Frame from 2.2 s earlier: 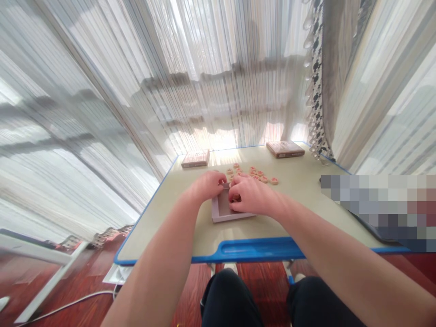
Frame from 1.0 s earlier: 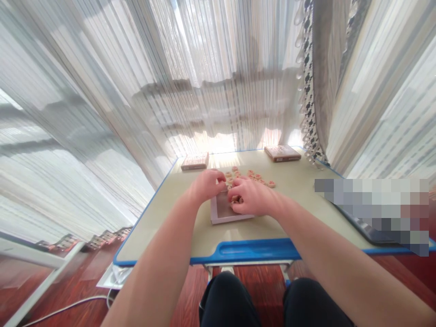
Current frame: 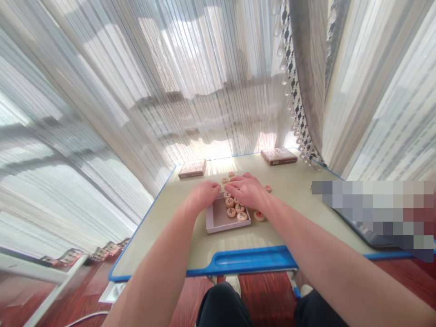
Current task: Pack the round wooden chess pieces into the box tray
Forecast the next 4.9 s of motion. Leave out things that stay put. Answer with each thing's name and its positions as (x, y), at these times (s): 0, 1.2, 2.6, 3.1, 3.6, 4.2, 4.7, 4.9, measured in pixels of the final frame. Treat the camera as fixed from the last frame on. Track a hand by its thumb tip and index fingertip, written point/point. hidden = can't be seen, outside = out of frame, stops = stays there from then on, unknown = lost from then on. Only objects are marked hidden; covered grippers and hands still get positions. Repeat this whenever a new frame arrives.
round wooden chess piece: hidden (223, 182) (228, 179) (227, 178) (232, 210) (232, 215) stops
left hand: (219, 187)/(220, 194) (214, 188)/(220, 182) (228, 184)/(228, 176) (229, 185)/(227, 180) (228, 217)/(226, 208) (236, 228)/(232, 216) (241, 231)/(235, 217) (237, 225)/(235, 217)
right hand: (228, 186)/(228, 193) (241, 184)/(239, 183) (232, 182)/(228, 176) (230, 184)/(228, 179) (238, 214)/(234, 207) (234, 215)/(228, 209) (236, 213)/(231, 212) (238, 213)/(233, 214)

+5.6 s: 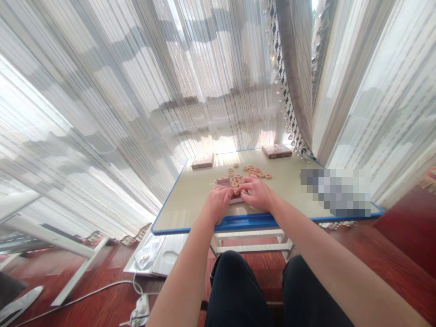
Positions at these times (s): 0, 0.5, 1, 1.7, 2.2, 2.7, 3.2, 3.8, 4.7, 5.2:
left hand: (231, 190)/(236, 195) (230, 188)/(236, 194) (229, 187)/(234, 193) (220, 182)/(227, 184) (223, 182)/(229, 183) (223, 182)/(229, 183) (224, 181)/(230, 182) (223, 181)/(229, 181) (216, 178)/(222, 178) (228, 170)/(230, 169)
right hand: (243, 193)/(236, 194) (243, 194)/(236, 194) (244, 191)/(238, 189) (244, 168)/(234, 165) (242, 167)/(233, 169) (243, 173)/(237, 176) (240, 176)/(235, 178) (240, 174)/(235, 175) (243, 170)/(241, 172) (242, 169)/(235, 172)

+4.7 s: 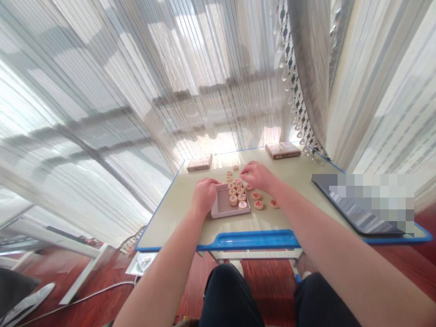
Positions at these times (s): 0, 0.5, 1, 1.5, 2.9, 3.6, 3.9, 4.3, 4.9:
round wooden chess piece: hidden (226, 174) (221, 175) (225, 169) (216, 203) (224, 202) (223, 203) (222, 208) (229, 210)
left hand: (212, 185)/(219, 184) (226, 174)/(228, 172) (219, 174)/(223, 175) (228, 173)/(225, 163) (221, 205)/(223, 195) (224, 204)/(226, 199) (224, 205)/(226, 202) (216, 209)/(223, 206) (220, 213)/(229, 213)
right hand: (242, 175)/(240, 178) (241, 173)/(234, 176) (243, 170)/(240, 171) (241, 170)/(237, 168) (244, 190)/(240, 184) (241, 191)/(239, 193) stops

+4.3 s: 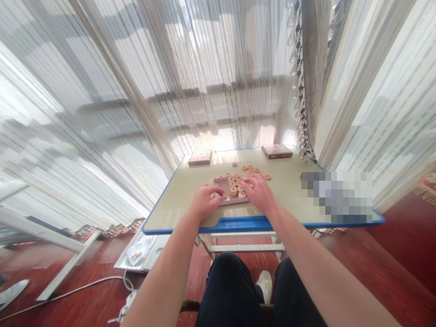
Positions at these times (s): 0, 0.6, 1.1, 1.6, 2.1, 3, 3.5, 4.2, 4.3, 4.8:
round wooden chess piece: (224, 197) (231, 198) (235, 197) stops
left hand: (219, 198)/(225, 196) (223, 202)/(231, 201) (225, 203)/(235, 201) (226, 202)/(236, 201) (225, 200)/(235, 201) (225, 200)/(235, 201) (225, 200)/(234, 201) (210, 178)/(215, 173) (210, 172)/(215, 169) (226, 168)/(228, 176)
right hand: (242, 183)/(240, 185) (242, 183)/(240, 186) (242, 182)/(239, 186) (242, 183)/(240, 186) (251, 186)/(243, 189) (244, 193)/(239, 197) (251, 185)/(245, 189) (245, 182)/(237, 179) (239, 175)/(232, 173) (233, 169)/(229, 174)

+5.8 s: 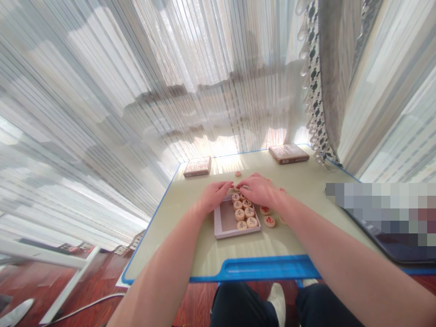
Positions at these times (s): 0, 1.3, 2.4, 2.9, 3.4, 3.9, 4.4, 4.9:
round wooden chess piece: (234, 189) hidden (228, 192) (229, 183) (236, 185) (234, 183) (235, 195) (244, 229)
left hand: (231, 183)/(234, 185) (231, 187)/(231, 185) (230, 192)/(229, 191) (231, 182)/(228, 177) (233, 181)/(238, 180) (231, 181)/(236, 177) (213, 176)/(217, 175) (233, 235)/(238, 227)
right hand: (241, 188)/(236, 190) (233, 188)/(229, 192) (235, 185)/(233, 196) (234, 184)/(230, 183) (234, 185)/(234, 187) (235, 187)/(231, 181) (235, 194)/(232, 188) (243, 232)/(241, 224)

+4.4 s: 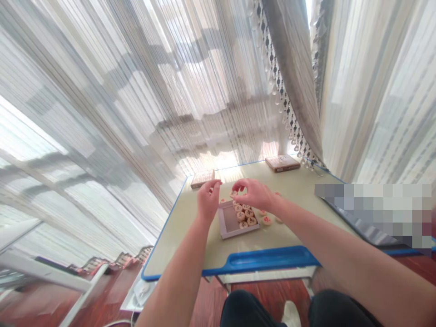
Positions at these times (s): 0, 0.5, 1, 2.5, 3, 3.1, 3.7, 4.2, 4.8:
round wooden chess piece: (234, 193) (242, 218) (243, 219) (245, 214) hidden hidden hidden hidden hidden
left hand: (217, 181)/(220, 181) (235, 229)/(239, 223) (238, 232)/(242, 221) (238, 233)/(243, 224) (224, 218)/(223, 208) (222, 218)/(221, 208) (220, 224)/(227, 217) (223, 225)/(229, 227) (223, 225)/(228, 222)
right hand: (235, 195)/(233, 191) (244, 228)/(242, 221) (244, 224)/(241, 217) (253, 218)/(244, 212) (252, 210)/(246, 211) (255, 205)/(249, 207) (278, 203)/(276, 185) (285, 198)/(281, 187) (273, 202)/(267, 198)

